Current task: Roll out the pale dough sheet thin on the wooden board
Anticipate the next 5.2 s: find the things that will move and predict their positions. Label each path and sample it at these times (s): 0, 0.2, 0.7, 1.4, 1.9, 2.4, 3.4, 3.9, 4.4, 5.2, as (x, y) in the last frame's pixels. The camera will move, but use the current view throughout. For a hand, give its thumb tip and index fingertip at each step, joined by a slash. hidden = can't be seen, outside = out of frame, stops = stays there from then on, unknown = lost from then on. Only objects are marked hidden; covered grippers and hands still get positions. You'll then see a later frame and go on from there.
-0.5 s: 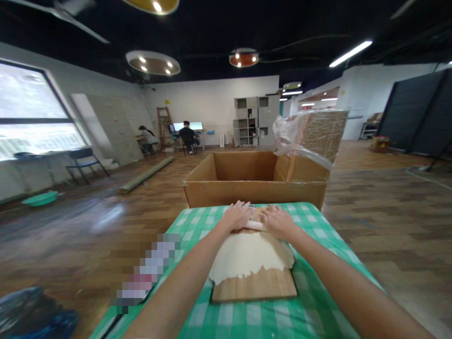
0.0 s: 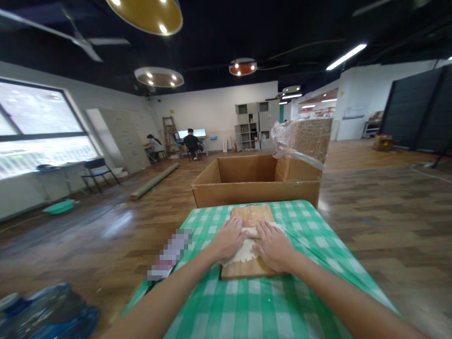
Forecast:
pale wooden rolling pin: (250, 232) (252, 231) (254, 217) (246, 210) (281, 209) (276, 210) (265, 211) (269, 211) (272, 215) (274, 215)
pale dough sheet: (246, 250) (246, 250) (246, 250) (246, 250) (254, 242) (256, 231) (263, 248) stops
left hand: (245, 233)/(245, 223) (246, 231)/(246, 221) (250, 209)/(250, 205) (231, 219)/(232, 214) unknown

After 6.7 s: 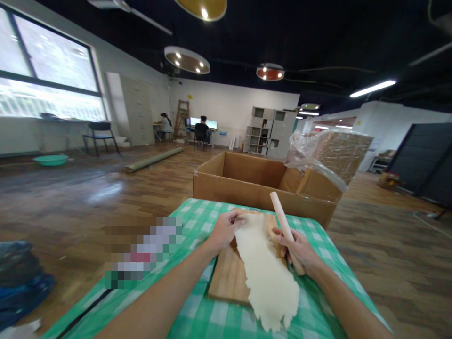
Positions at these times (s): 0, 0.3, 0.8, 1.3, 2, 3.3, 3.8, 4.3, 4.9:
pale wooden rolling pin: (285, 229) (281, 230) (284, 230) (269, 229) (249, 233) (252, 245) (243, 227) (249, 232) (246, 250)
pale dough sheet: (266, 266) (266, 265) (267, 271) (257, 270) stops
left hand: (249, 221)/(247, 220) (247, 218)/(245, 215) (246, 234)/(240, 214) (222, 211)/(224, 207) (243, 228)/(240, 222) (245, 261)/(241, 237) unknown
right hand: (276, 236)/(275, 232) (271, 240)/(275, 238) (274, 241)/(280, 240) (271, 240)/(275, 246) (257, 232)/(256, 222) (266, 247)/(263, 232) (246, 214)/(247, 210) (253, 221)/(251, 217) (257, 242)/(253, 236)

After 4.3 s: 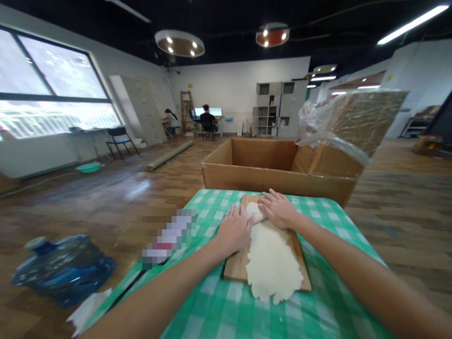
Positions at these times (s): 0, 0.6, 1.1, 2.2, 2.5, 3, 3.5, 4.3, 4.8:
pale wooden rolling pin: (258, 218) (256, 236) (253, 221) (252, 217) (255, 231) (259, 235) (252, 207) (254, 200) (255, 196)
left hand: (252, 220)/(250, 212) (243, 244)/(242, 232) (247, 217)/(242, 210) (245, 213)/(242, 211) (249, 239)/(249, 226) (252, 251)/(249, 225) (249, 198)/(245, 196) unknown
right hand: (261, 207)/(259, 202) (265, 228)/(262, 221) (254, 210)/(254, 207) (252, 209)/(254, 200) (260, 233)/(262, 215) (264, 248)/(265, 221) (254, 193)/(258, 188) unknown

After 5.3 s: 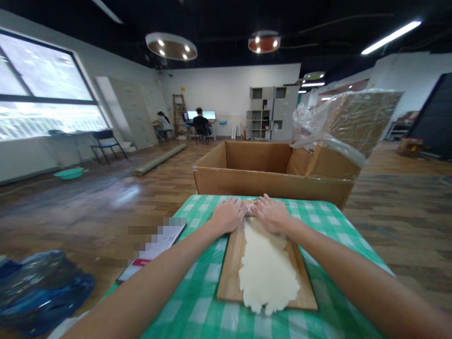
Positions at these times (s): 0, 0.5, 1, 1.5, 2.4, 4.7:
pale wooden rolling pin: (249, 211) (250, 248) (256, 225) (258, 217) (258, 207) (260, 211)
left hand: (246, 209)/(243, 211) (235, 254)/(234, 253) (248, 216)/(252, 210) (251, 213)/(251, 209) (253, 197)/(252, 194) (252, 199)/(253, 195)
right hand: (253, 211)/(254, 208) (260, 260)/(264, 249) (262, 220)/(267, 204) (264, 213)/(264, 209) (262, 198)/(267, 193) (266, 200)/(265, 196)

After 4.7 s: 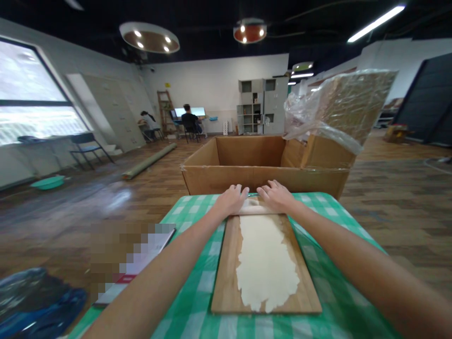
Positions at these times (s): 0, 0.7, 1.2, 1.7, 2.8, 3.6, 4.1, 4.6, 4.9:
pale wooden rolling pin: (255, 209) (254, 233) (252, 206) (254, 198) (261, 244) (257, 199) (257, 197) (250, 216) (250, 233)
left hand: (245, 196)/(246, 193) (242, 244)/(242, 222) (249, 196)/(246, 196) (242, 184)/(238, 188) (253, 263)/(251, 239) (252, 189)/(245, 192) (253, 189)/(243, 196) (249, 216)/(246, 207) (240, 246)/(238, 237)
right hand: (260, 197)/(259, 192) (262, 244)/(267, 217) (254, 195)/(260, 193) (258, 188)/(257, 184) (272, 277)/(273, 235) (255, 186)/(254, 180) (255, 183)/(255, 179) (251, 211)/(258, 203) (258, 244)/(261, 222)

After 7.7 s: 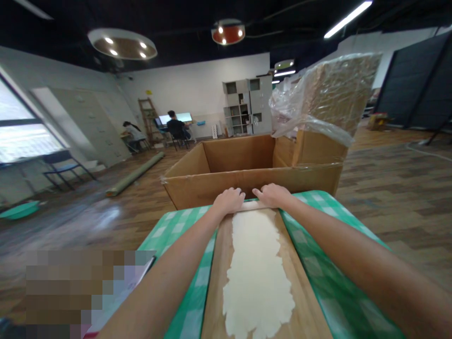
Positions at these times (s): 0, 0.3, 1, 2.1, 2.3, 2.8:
pale wooden rolling pin: (251, 205) (251, 202) (257, 245) (258, 205) (258, 202) (256, 218)
left hand: (242, 199)/(241, 201) (240, 196)/(239, 200) (249, 261)/(245, 240) (248, 191)/(242, 195) (247, 189)/(242, 195) (252, 217)/(245, 205)

